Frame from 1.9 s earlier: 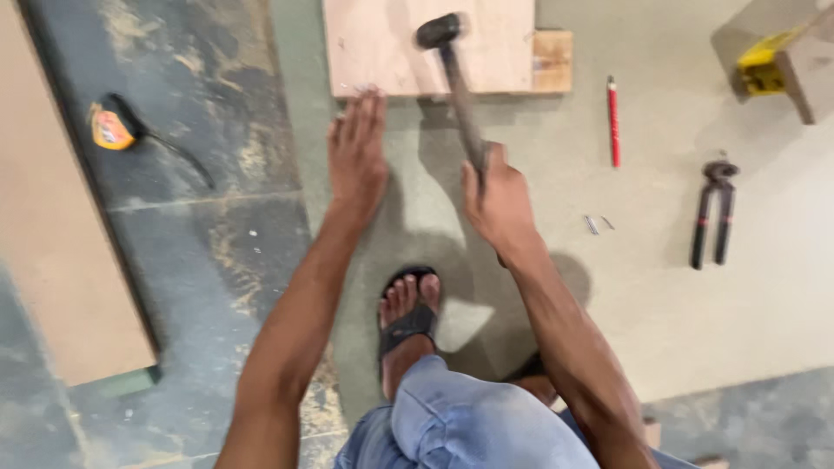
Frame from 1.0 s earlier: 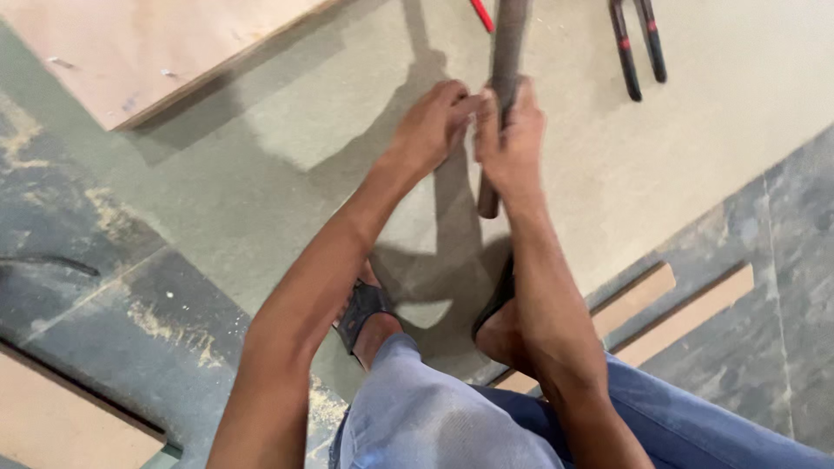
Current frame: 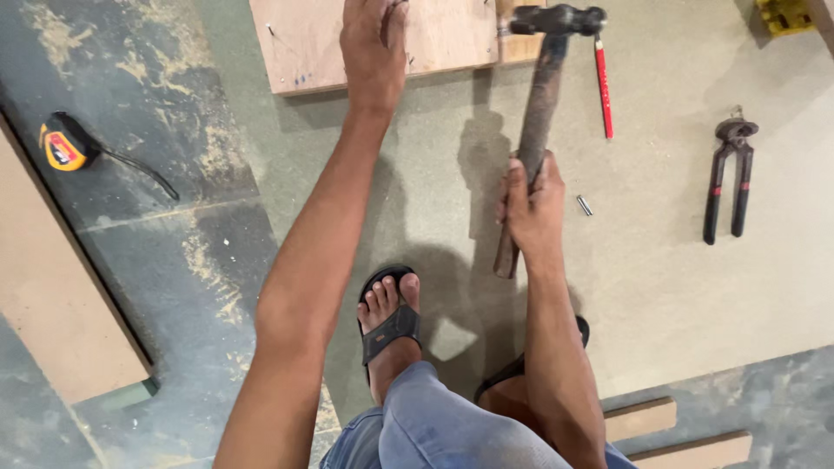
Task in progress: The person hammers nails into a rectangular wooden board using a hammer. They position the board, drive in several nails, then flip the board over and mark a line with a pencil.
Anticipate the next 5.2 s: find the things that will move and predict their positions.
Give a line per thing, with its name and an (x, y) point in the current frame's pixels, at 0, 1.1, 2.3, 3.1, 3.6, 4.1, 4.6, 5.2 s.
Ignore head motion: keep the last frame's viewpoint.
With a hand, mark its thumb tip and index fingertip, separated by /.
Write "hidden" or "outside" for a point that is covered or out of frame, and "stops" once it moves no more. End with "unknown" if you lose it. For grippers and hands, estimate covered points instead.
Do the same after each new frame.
ball-peen hammer with wooden handle: (536, 130) (474, 86) (546, 113) (714, 208) (632, 137) (501, 109) (455, 110) (431, 82)
small steel nail: (391, 7) (398, 4) hidden (408, 9) stops
small steel nail: (584, 205) (584, 205) (584, 205) (543, 137) (511, 83) (329, 2) (327, 5) (337, 9)
left hand: (398, 7)/outside (396, 11)/outside (432, 66)/(437, 46) (607, 195)/(606, 189) (506, 88)/(511, 93) (326, 3)/outside (328, 9)/(320, 3) (336, 13)/(328, 5)
right hand: (512, 160)/(515, 165) (468, 100)/(490, 93) (531, 140)/(542, 141) (697, 203)/(683, 212) (606, 148)/(600, 159) (481, 137)/(483, 141) (441, 140)/(449, 148) (423, 117)/(440, 114)

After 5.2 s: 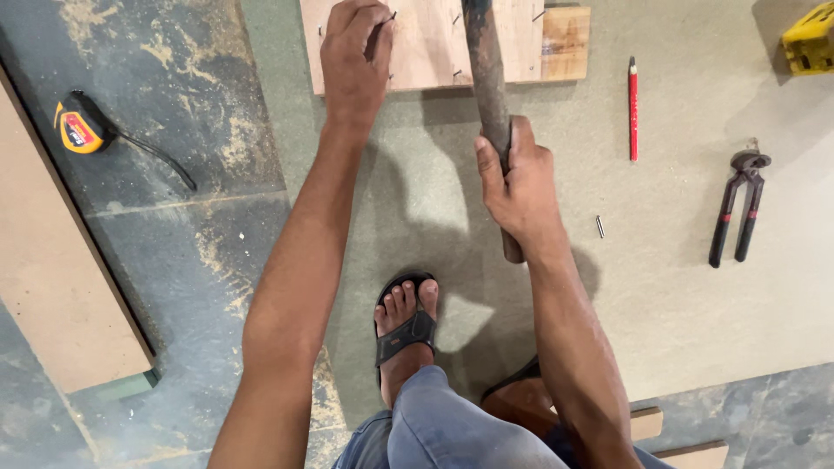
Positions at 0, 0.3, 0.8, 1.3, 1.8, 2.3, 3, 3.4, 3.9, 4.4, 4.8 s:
ball-peen hammer with wooden handle: (491, 104) (464, 110) (465, 108) (477, 103) (590, 134) (623, 149) (619, 128) (610, 116) (648, 108) (822, 132) (763, 136)
small steel nail: (391, 16) (392, 21) (388, 26) (388, 6) (420, 37) stops
left hand: (392, 21)/(386, 13) (393, 25)/(387, 16) (390, 20)/(386, 14) (389, 17)/(383, 9) (502, 113)/(514, 61) (535, 84)/(524, 18) (485, 130)/(520, 81) (483, 126)/(523, 78) (484, 127)/(523, 79) (480, 131)/(522, 80) (477, 130)/(521, 79)
right hand: (481, 138)/(495, 136) (462, 133)/(479, 125) (460, 129)/(481, 122) (471, 139)/(490, 133) (576, 158)/(591, 151) (604, 178)/(612, 173) (615, 131)/(637, 127) (607, 134)/(624, 124) (617, 140)/(639, 133) (669, 166)/(675, 154) (636, 167)/(648, 154)

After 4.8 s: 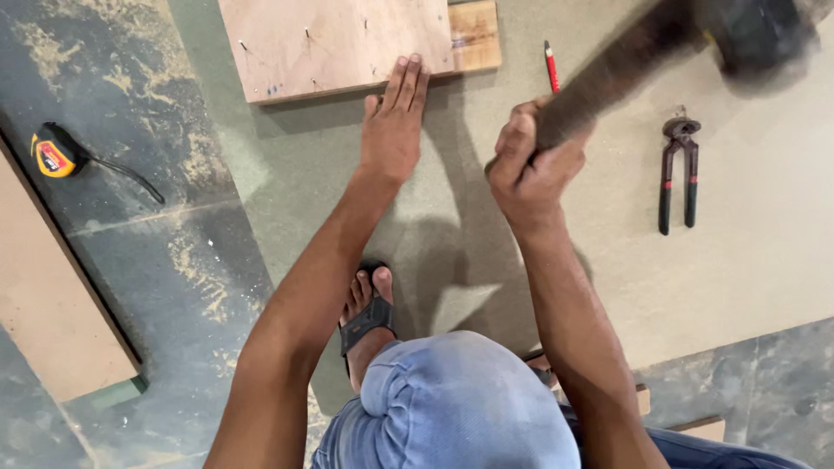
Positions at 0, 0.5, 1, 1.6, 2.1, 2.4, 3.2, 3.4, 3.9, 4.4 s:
ball-peen hammer with wooden handle: (612, 81) (522, 83) (475, 97) (408, 102) (322, 96) (440, 40) (341, 75) (348, 82) (341, 84) (325, 110)
left hand: (394, 119)/(423, 67) (394, 120)/(425, 69) (398, 118)/(426, 69) (318, 137)/(301, 91) (292, 152)/(282, 90) (290, 155)/(284, 89) (288, 152)/(278, 90) (301, 153)/(285, 105) (304, 73)/(268, 45) (313, 85)/(276, 52)
right hand: (515, 125)/(527, 114) (488, 116)/(509, 104) (474, 121)/(495, 106) (407, 139)/(417, 128) (325, 116)/(341, 107) (364, 122)/(365, 120) (349, 120)/(360, 115) (345, 132)/(354, 129) (339, 137)/(348, 134) (341, 129)/(351, 107)

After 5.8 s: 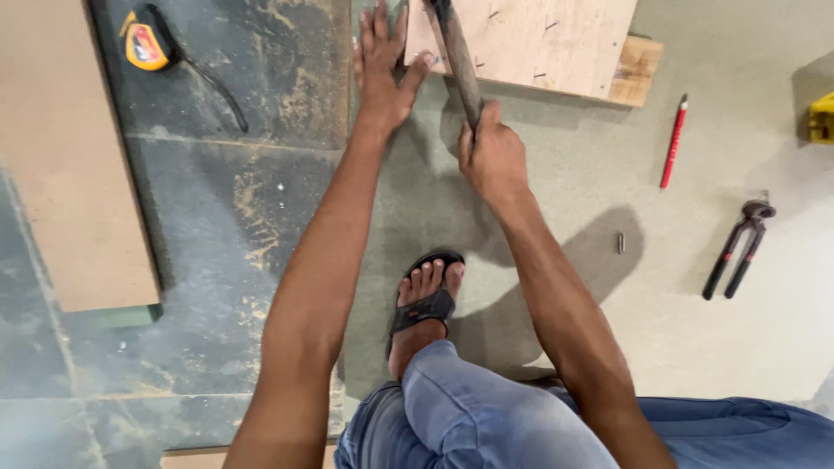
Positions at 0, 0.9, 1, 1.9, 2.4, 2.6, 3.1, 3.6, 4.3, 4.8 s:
ball-peen hammer with wooden handle: (468, 94) (475, 97) (499, 100) (525, 91) (565, 67) (565, 98) (534, 91) (515, 88) (640, 114) (581, 105)
left hand: (430, 59)/(408, 11) (404, 69)/(393, 22) (403, 78)/(398, 25) (408, 101)/(444, 42) (411, 111)/(446, 49) (411, 116)/(448, 50) (410, 116)/(446, 57) (415, 122)/(448, 54) (414, 114)/(450, 51) (418, 115)/(450, 53)
right hand: (464, 123)/(483, 109) (470, 125)/(485, 113) (493, 129)/(506, 121) (528, 111)/(543, 107) (538, 119)/(559, 108) (531, 130)/(552, 120) (522, 121)/(544, 116) (511, 127)/(533, 114) (633, 138)/(652, 126) (585, 136)/(601, 131)

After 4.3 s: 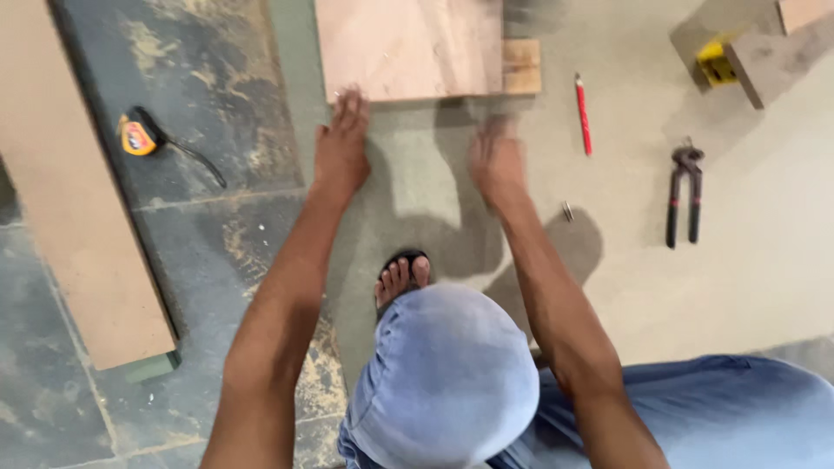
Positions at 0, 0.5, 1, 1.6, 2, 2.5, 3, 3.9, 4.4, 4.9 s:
ball-peen hammer with wooden handle: (506, 104) (465, 111) (469, 115) (481, 110) (468, 120) (471, 127) (448, 133) (448, 132) (446, 128) (432, 138)
left hand: (348, 152)/(363, 99) (352, 152)/(364, 100) (349, 155)/(362, 101) (348, 151)/(363, 100) (348, 153)/(364, 101) (348, 148)/(363, 97) (343, 146)/(360, 98) (347, 152)/(350, 138) (346, 155)/(348, 153) (353, 156)/(353, 127)
right hand: (507, 123)/(520, 111) (476, 133)/(490, 127) (474, 132)/(494, 123) (473, 132)/(490, 121) (466, 140)/(483, 129) (467, 148)/(479, 141) (449, 154)/(460, 143) (447, 156)/(461, 145) (443, 167)/(455, 152) (439, 174)/(453, 160)

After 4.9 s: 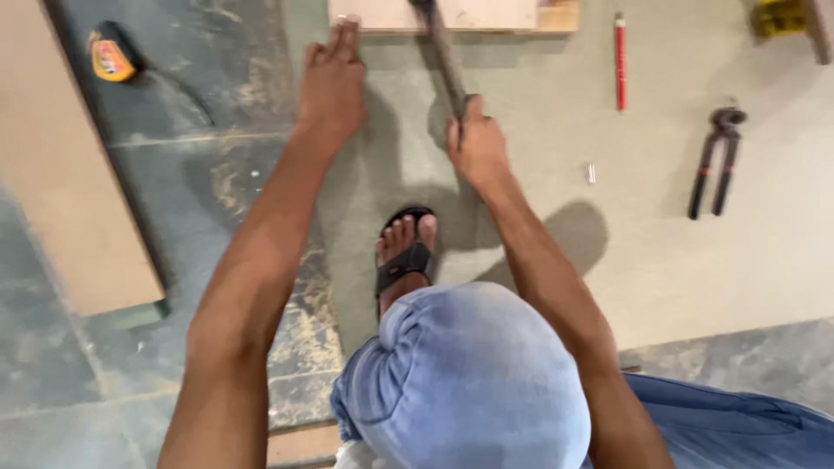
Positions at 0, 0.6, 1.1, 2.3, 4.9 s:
ball-peen hammer with wooden handle: (451, 81) (468, 91) (727, 122) (503, 86) (686, 81)
left hand: (358, 99)/(360, 63) (392, 80)/(400, 50) (401, 84)/(408, 56) (403, 82)/(406, 74) (531, 43)/outside
right hand: (457, 125)/(473, 109) (465, 121)/(479, 112) (565, 110)/(591, 89) (495, 121)/(513, 108) (593, 54)/(618, 21)

